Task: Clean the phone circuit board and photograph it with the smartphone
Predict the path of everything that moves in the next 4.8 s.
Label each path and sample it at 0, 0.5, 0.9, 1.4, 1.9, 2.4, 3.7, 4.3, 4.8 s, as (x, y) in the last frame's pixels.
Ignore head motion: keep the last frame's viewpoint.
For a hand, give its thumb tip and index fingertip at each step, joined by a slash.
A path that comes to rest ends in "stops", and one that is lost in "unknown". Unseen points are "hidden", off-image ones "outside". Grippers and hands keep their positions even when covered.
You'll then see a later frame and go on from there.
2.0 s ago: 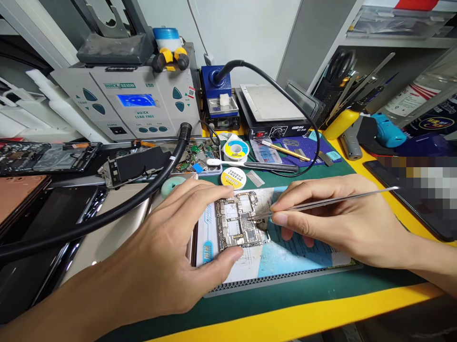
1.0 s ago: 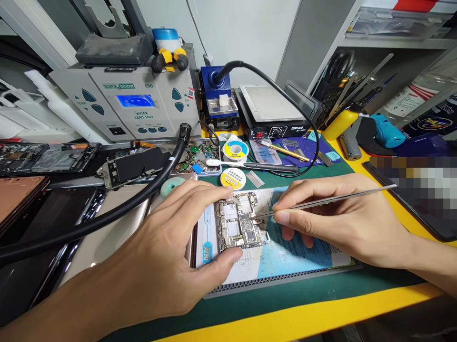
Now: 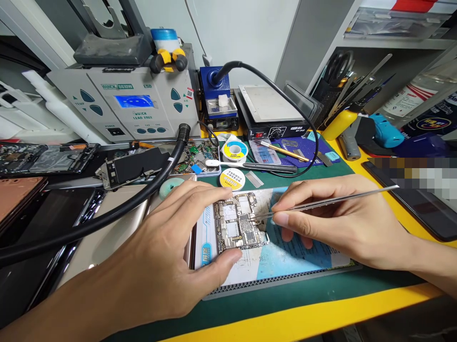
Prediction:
phone circuit board: (238, 223) (238, 223) (238, 223) (240, 224) (242, 224) (242, 224) (239, 230) (244, 228) (247, 226)
metal tweezers: (325, 202) (324, 202) (326, 201) (370, 240) (379, 286) (368, 280) (365, 262) (352, 269) (308, 257)
left hand: (224, 243)/(230, 195) (225, 242)/(230, 194) (225, 243)/(231, 195) (224, 238)/(233, 200) (225, 241)/(236, 213) (223, 244)/(238, 213) (222, 243)/(238, 208) (222, 244)/(237, 224) (323, 223)/(298, 239)
right hand: (268, 236)/(276, 223) (271, 233)/(278, 224) (272, 232)/(283, 222) (305, 227)/(304, 236) (297, 251)/(285, 257) (296, 249)/(283, 250) (294, 245)/(286, 250) (307, 240)/(315, 218) unknown

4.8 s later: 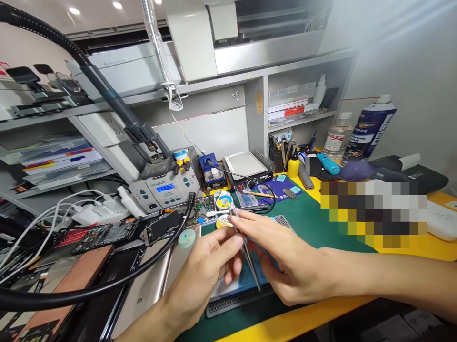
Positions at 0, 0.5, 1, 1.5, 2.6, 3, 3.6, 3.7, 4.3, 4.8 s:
metal tweezers: (246, 252) (221, 239) (238, 255) (244, 260) (242, 260) (243, 262) (239, 262) (240, 261) (238, 259) (237, 258)
left hand: (247, 232)/(251, 248) (229, 236)/(229, 238) (230, 262)/(243, 256) (232, 268)/(245, 258) (229, 265)/(244, 259) (232, 270)/(245, 259) (232, 269)/(243, 256) (231, 268)/(242, 256) (225, 265)/(234, 252) (225, 265)/(234, 254)
right hand: (267, 255)/(238, 224) (260, 252)/(240, 238) (259, 282)/(265, 275) (257, 283)/(266, 272) (257, 284)/(267, 275) (255, 282)/(267, 272) (250, 271)/(256, 271) (252, 271)/(254, 272) (260, 275)/(239, 240) (260, 272)/(236, 239)

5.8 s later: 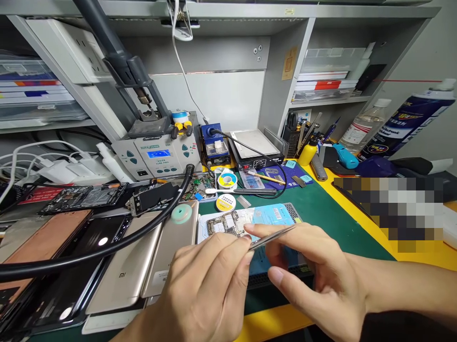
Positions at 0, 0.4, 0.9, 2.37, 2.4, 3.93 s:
metal tweezers: (250, 247) (237, 239) (236, 238) (231, 228) (231, 228) (281, 198)
left hand: (239, 257)/(251, 246) (230, 245)/(241, 233) (229, 246)/(239, 234) (232, 236)/(242, 239) (233, 236)/(242, 239) (219, 255)/(224, 218)
right hand: (277, 271)/(260, 240) (276, 263)/(256, 225) (278, 260)/(254, 223) (270, 240)/(244, 225) (267, 237)/(244, 228) (249, 219)/(259, 221)

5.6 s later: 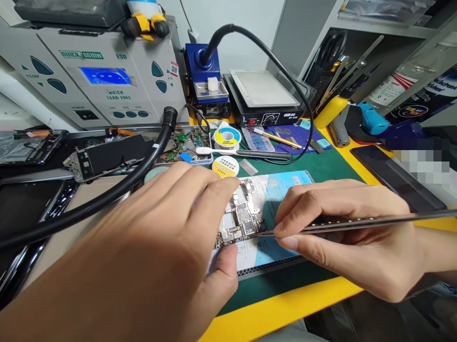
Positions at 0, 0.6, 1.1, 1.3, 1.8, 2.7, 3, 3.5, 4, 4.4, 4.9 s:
phone circuit board: hidden hidden hidden (237, 213) (239, 217) (239, 223) (236, 227) (226, 231) (236, 241) (240, 244) (244, 247)
metal tweezers: (357, 224) (368, 203) (340, 169) (343, 161) (351, 155) (359, 153) (363, 153) (449, 189) (443, 196) (433, 199) (426, 203)
right hand: (282, 238)/(283, 248) (282, 229)/(290, 238) (295, 185)/(302, 197) (299, 173)/(305, 187) (293, 172)/(306, 177) (303, 172)/(317, 176) (303, 170)/(307, 173) (330, 199)/(329, 194) (336, 211)/(324, 214) (329, 207)/(317, 213) (323, 212)/(316, 217)

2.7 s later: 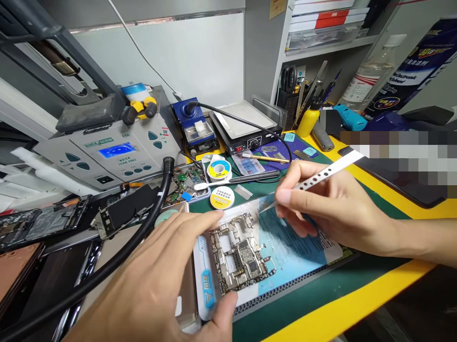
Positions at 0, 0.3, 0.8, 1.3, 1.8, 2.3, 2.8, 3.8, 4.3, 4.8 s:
phone circuit board: (238, 254) (236, 258) (221, 268) (221, 280) (225, 282) (230, 284) (237, 248) (245, 242) stops
metal tweezers: (311, 181) (314, 181) (376, 207) (370, 215) (367, 217) (365, 221) (340, 186) (312, 184) (300, 182) (308, 182)
left hand: (210, 276)/(217, 218) (200, 284)/(208, 217) (190, 308)/(191, 211) (181, 320)/(213, 215) (201, 333)/(214, 218) outside/(212, 218) (204, 290)/(215, 220) (227, 269)/(240, 226) unknown
right hand: (270, 207)/(290, 201) (269, 206)/(281, 200) (294, 228)/(288, 226) (293, 241)/(283, 246) (291, 237)/(281, 245) (289, 241)/(283, 248) (285, 190)/(291, 216) (266, 196)/(276, 204) (265, 193)/(272, 192) (272, 189)/(278, 192)

